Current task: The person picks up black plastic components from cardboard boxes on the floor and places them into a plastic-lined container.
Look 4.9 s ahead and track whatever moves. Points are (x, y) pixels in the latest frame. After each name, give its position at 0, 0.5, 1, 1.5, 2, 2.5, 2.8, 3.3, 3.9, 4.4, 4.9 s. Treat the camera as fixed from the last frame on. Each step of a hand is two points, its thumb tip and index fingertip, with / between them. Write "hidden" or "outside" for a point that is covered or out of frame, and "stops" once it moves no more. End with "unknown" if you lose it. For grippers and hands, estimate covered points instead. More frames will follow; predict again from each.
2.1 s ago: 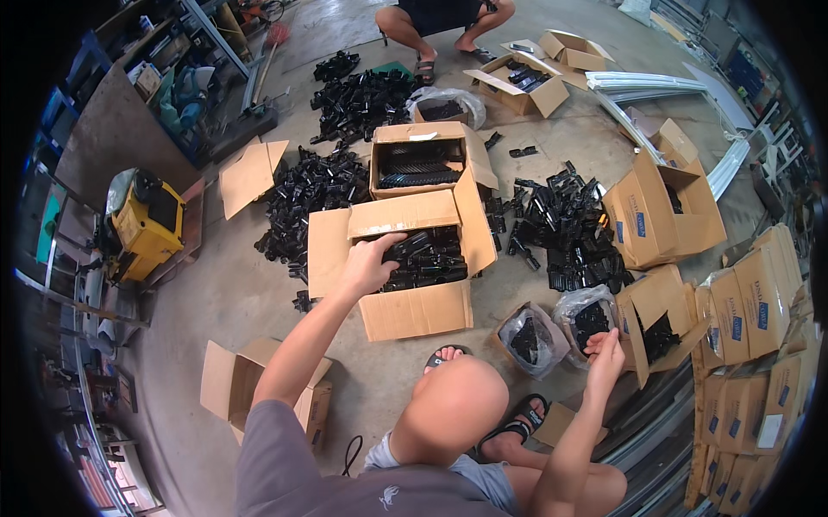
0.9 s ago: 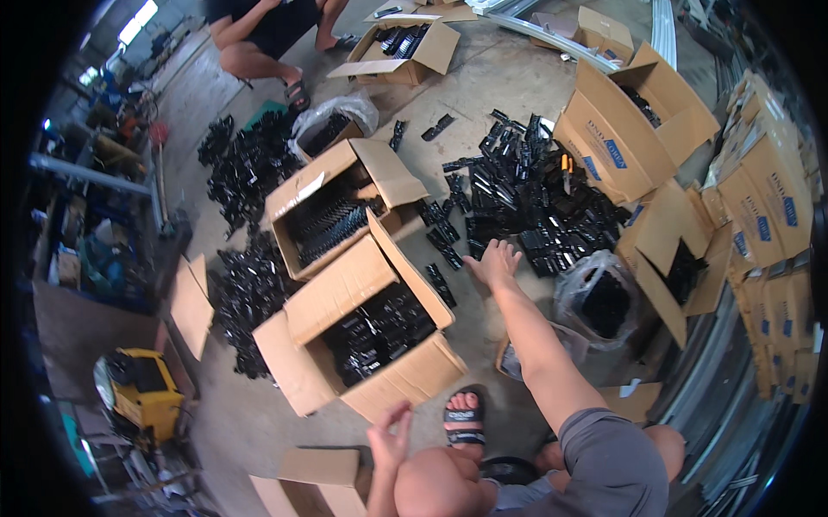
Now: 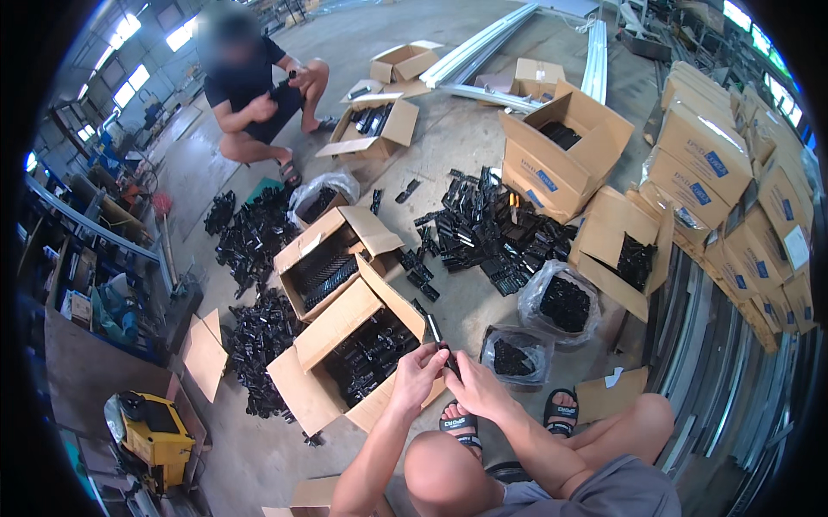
black clamp half: (440, 341) (511, 362) (552, 343) (539, 347) (542, 362) (530, 364) (509, 364) (514, 352) (519, 342) (519, 343) (526, 352)
black clamp half: (431, 331) (443, 347) (545, 348) (534, 349) (538, 363) (526, 366) (506, 366) (513, 354) (518, 345) (518, 346) (526, 354)
left hand: (443, 350)/(446, 345) (446, 354)/(455, 343) (542, 363)/(541, 337) (530, 389)/(527, 342) (533, 405)/(534, 337) (524, 406)/(527, 334) (513, 391)/(501, 323) (517, 385)/(517, 324) (518, 373)/(521, 317) (518, 373)/(523, 314) (515, 376)/(534, 324)
right hand: (445, 370)/(456, 362) (514, 349)/(505, 343) (555, 342)/(552, 332) (537, 345)/(533, 340) (542, 359)/(536, 350) (532, 358)/(525, 351) (544, 310)/(533, 308) (557, 306)/(562, 298) (552, 300)/(556, 295) (562, 301)/(564, 293) (570, 317)/(564, 307)

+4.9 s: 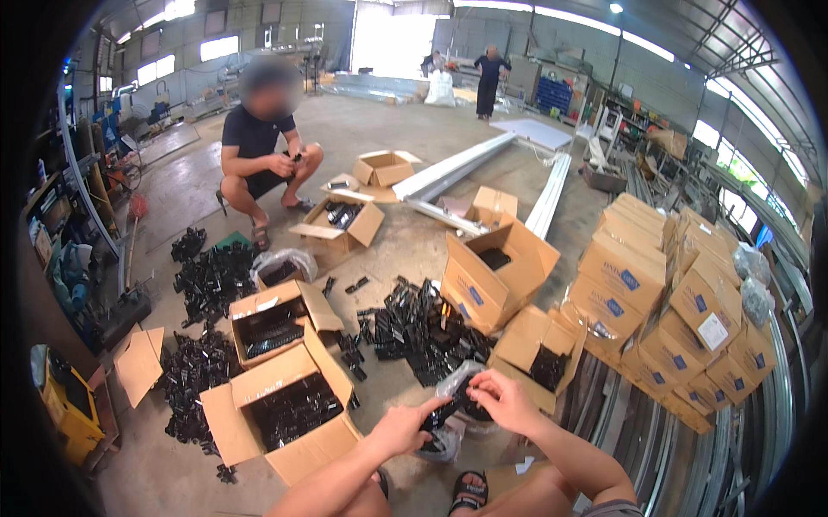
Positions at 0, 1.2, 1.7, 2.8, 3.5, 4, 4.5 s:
black clamp half: (439, 415) (432, 410) (421, 388) (428, 384) (424, 385) stops
black clamp half: (439, 417) (432, 412) (421, 390) (429, 387) (424, 388) stops
left hand: (428, 437)/(448, 395) (425, 433)/(428, 401) (419, 402)/(409, 374) (430, 394)/(421, 369) (424, 393)/(411, 366) (429, 397)/(418, 370) (425, 401)/(417, 375)
right hand: (477, 392)/(473, 384) (462, 393)/(464, 388) (455, 449)/(451, 449) (429, 444)/(431, 439) (724, 341)/(722, 321) unknown

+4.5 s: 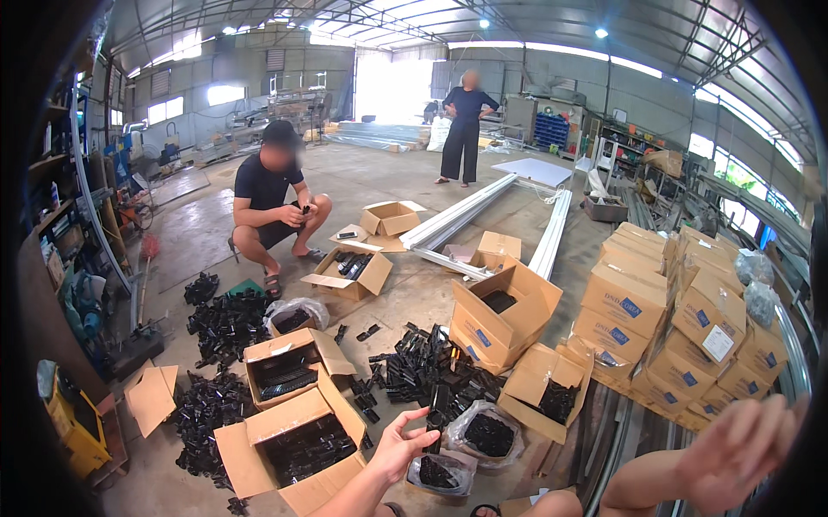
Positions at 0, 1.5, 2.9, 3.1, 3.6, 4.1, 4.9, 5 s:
black clamp half: (436, 423) (460, 415) (468, 414) (468, 414) (465, 426) (465, 425) (474, 426) (478, 439)
black clamp half: (436, 425) (460, 417) (468, 417) (468, 416) (465, 429) (465, 428) (475, 428) (479, 441)
left hand: (439, 433)/(431, 409) (462, 438)/(452, 409) (466, 438)/(459, 410) (466, 437)/(459, 411) (463, 442)/(457, 416) (463, 445)/(456, 419) (472, 446)/(467, 425) (471, 460)/(472, 437)
right hand: (761, 455)/(773, 429) (475, 410)/(473, 408) (482, 411)/(484, 410) (482, 409)/(484, 413) (479, 407)/(484, 415) (479, 414)/(483, 424) (494, 419)/(495, 419) (490, 418)/(489, 416)

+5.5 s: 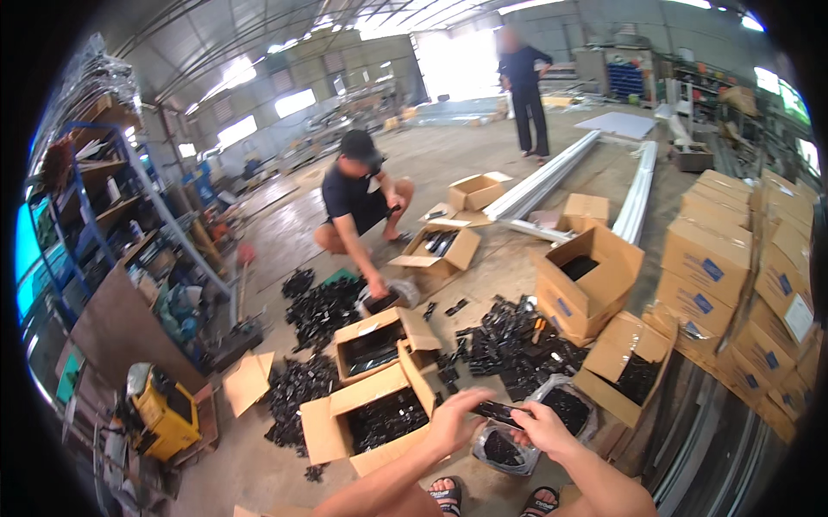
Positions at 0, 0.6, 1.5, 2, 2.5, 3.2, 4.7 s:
black clamp half: (498, 414) (486, 391) (520, 416) (525, 417) (515, 416) (487, 411) (493, 413)
black clamp half: (498, 416) (486, 394) (518, 417) (523, 417) (513, 417) hidden hidden
left hand: (485, 418)/(494, 392) (497, 394)/(500, 384) (518, 440)/(519, 416) (521, 443)/(526, 400) (509, 438)/(512, 385) (475, 440)/(502, 399) (479, 429)/(488, 398)
right hand: (515, 411)/(513, 418) (498, 414)/(523, 382) (522, 412)/(524, 401) (528, 407)/(529, 401) (542, 392)/(538, 392) (557, 426)/(560, 423) (503, 413)/(497, 405)

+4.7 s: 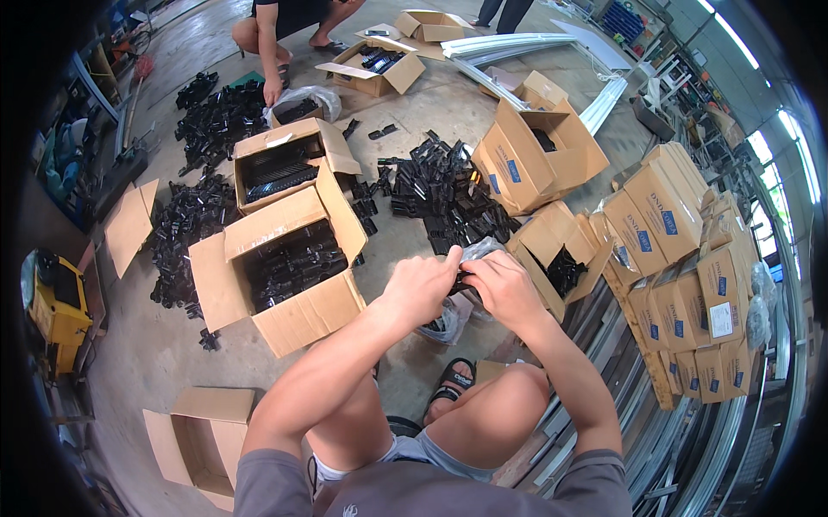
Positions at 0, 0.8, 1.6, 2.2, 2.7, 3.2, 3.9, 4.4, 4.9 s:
black clamp half: (458, 277) (470, 260) (476, 262) (472, 267) (452, 230) (464, 233) (480, 247) (514, 257) (507, 255)
black clamp half: hidden (469, 263) (475, 265) (471, 269) (451, 233) (464, 236) (480, 250) (513, 259) (506, 257)
left hand: (434, 292)/(452, 255) (460, 286)/(464, 250) (466, 288)/(472, 247) (470, 292)/(467, 248) (450, 242)/(437, 210) (463, 251)/(452, 215) (487, 266)/(476, 221) (506, 291)/(503, 235) (502, 289)/(498, 232)
right hand: (471, 279)/(468, 268) (496, 248)/(489, 240) (502, 244)/(498, 237) (491, 233)/(487, 232) (418, 310)/(422, 307) (413, 314)/(417, 312) (517, 266)/(519, 259) (541, 260)/(545, 254) (528, 254)/(527, 246)

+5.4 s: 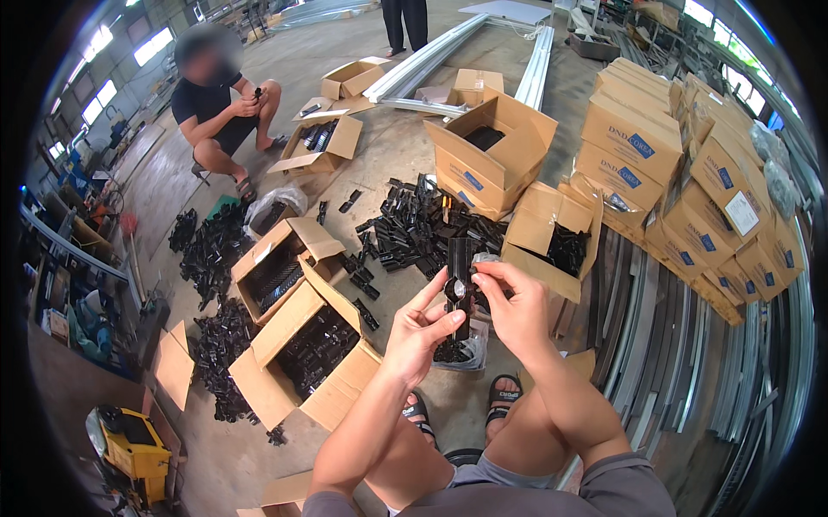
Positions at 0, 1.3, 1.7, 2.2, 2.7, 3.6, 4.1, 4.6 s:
black clamp half: (458, 286) (459, 287) (464, 289) (463, 288) (465, 288) (302, 375) (307, 359) hidden
black clamp half: (458, 288) (459, 290) (464, 291) (463, 291) (465, 290) (303, 376) (308, 360) hidden
left hand: (463, 318)/(446, 272) (463, 321)/(445, 271) (467, 324)/(450, 273) (468, 324)/(451, 273) (468, 323)/(451, 274) (296, 386)/(294, 366) (304, 377)/(295, 354) (332, 363)/(333, 358)
right hand: (479, 275)/(480, 266) (480, 278)/(484, 271) (483, 268)/(490, 283) (483, 270)/(486, 280) (479, 272)/(487, 279) (503, 267)/(498, 292) (495, 285)/(495, 300) (510, 298)/(513, 297)

